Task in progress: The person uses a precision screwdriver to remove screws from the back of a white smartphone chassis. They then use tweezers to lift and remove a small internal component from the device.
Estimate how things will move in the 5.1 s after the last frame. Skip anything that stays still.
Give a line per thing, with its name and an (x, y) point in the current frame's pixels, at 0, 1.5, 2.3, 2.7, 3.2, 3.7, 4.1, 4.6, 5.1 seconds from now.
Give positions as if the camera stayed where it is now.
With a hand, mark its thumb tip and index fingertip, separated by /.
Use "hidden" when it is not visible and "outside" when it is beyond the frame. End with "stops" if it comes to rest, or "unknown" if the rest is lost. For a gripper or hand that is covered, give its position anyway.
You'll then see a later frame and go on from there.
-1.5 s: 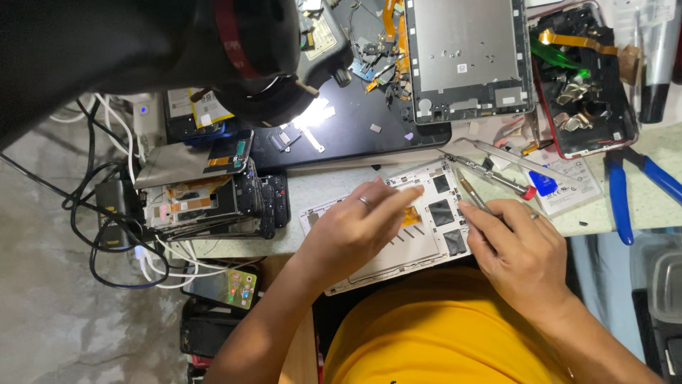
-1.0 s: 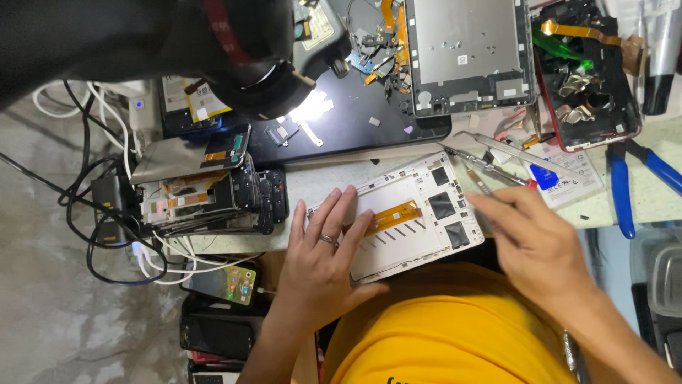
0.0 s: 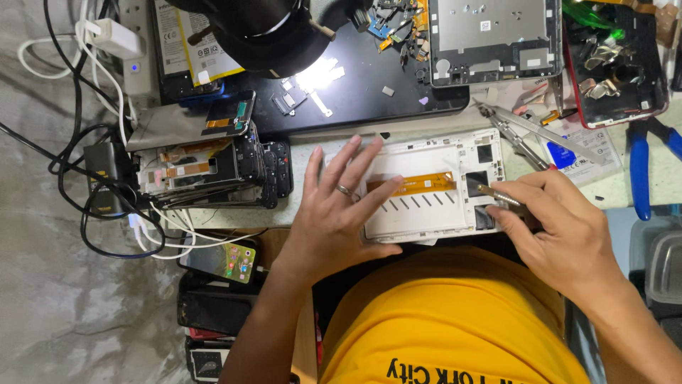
white tablet chassis with screen and orange flex cable: (413, 192) (429, 212) (478, 231) (482, 231) (483, 227) (482, 226) (467, 225) (470, 223) (475, 223)
silver metal precision tool: (520, 209) (528, 291) (542, 224) (482, 235) (485, 227) (481, 228) (525, 237) (549, 239) (542, 278)
left hand: (400, 253)/(396, 180) (379, 229)/(399, 233) (435, 233)/(441, 235) (436, 232)/(442, 234) (404, 214)/(434, 230) (399, 209)/(425, 230) (433, 233)/(443, 231) stops
right hand: (493, 213)/(498, 185) (498, 299)/(502, 250) (509, 224)/(513, 198) (453, 238)/(462, 215) (459, 229)/(466, 211) (455, 231)/(462, 213) (490, 223)/(505, 205) (513, 225)/(533, 213) (499, 268)/(530, 252)

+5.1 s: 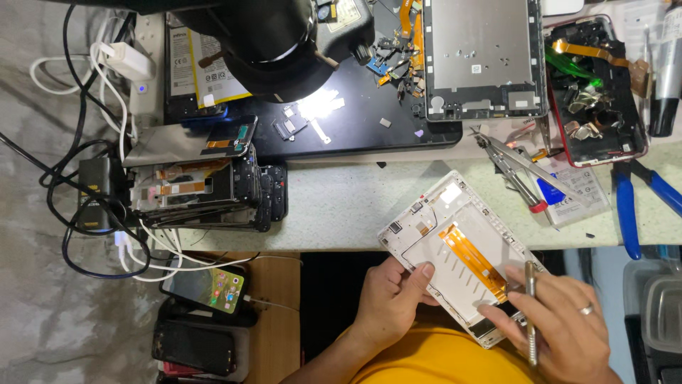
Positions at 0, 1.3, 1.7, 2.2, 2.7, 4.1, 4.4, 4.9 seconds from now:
white tablet chassis with screen and orange flex cable: (464, 257) (457, 251) (461, 253) (464, 252) (460, 248) (474, 260) (477, 264) (467, 270)
silver metal precision tool: (531, 314) (512, 301) (523, 310) (582, 272) (629, 299) (615, 311) (615, 314) (598, 328)
left hand: (428, 266)/(438, 266) (421, 262)/(430, 259) (425, 263)/(434, 261) (422, 262)/(432, 260) (402, 263)/(418, 256) (417, 274)/(432, 273) (423, 280)/(436, 282) (420, 300)/(396, 295)
right hand: (488, 304)/(517, 287) (520, 325)/(503, 299) (518, 318)/(512, 293) (559, 255)/(568, 254) (576, 271)/(595, 243) (561, 288)/(586, 273) (562, 298)/(587, 278) (546, 304)/(568, 289)

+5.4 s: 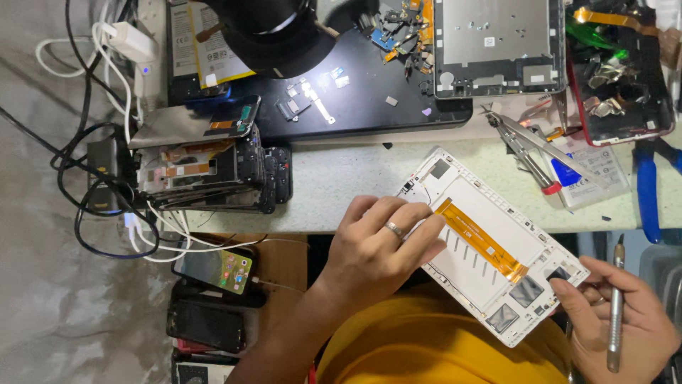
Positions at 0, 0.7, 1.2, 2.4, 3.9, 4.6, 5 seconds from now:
white tablet chassis with screen and orange flex cable: (482, 246) (484, 240) (472, 228) (437, 221) (450, 226) (474, 249) (477, 251)
silver metal precision tool: (616, 304) (611, 300) (604, 280) (584, 263) (678, 217) (592, 158) (570, 150)
left hand: (438, 242)/(434, 222) (433, 197)/(432, 196) (416, 199)/(429, 180) (461, 282)/(471, 236) (431, 203)/(423, 168) (459, 230)/(429, 161) (463, 234)/(434, 164)
right hand: (561, 282)/(585, 268) (557, 277)/(583, 262) (560, 257)/(569, 237) (543, 240)/(553, 224) (655, 200)/(621, 174) (525, 157)/(522, 143) (504, 161)/(503, 150)

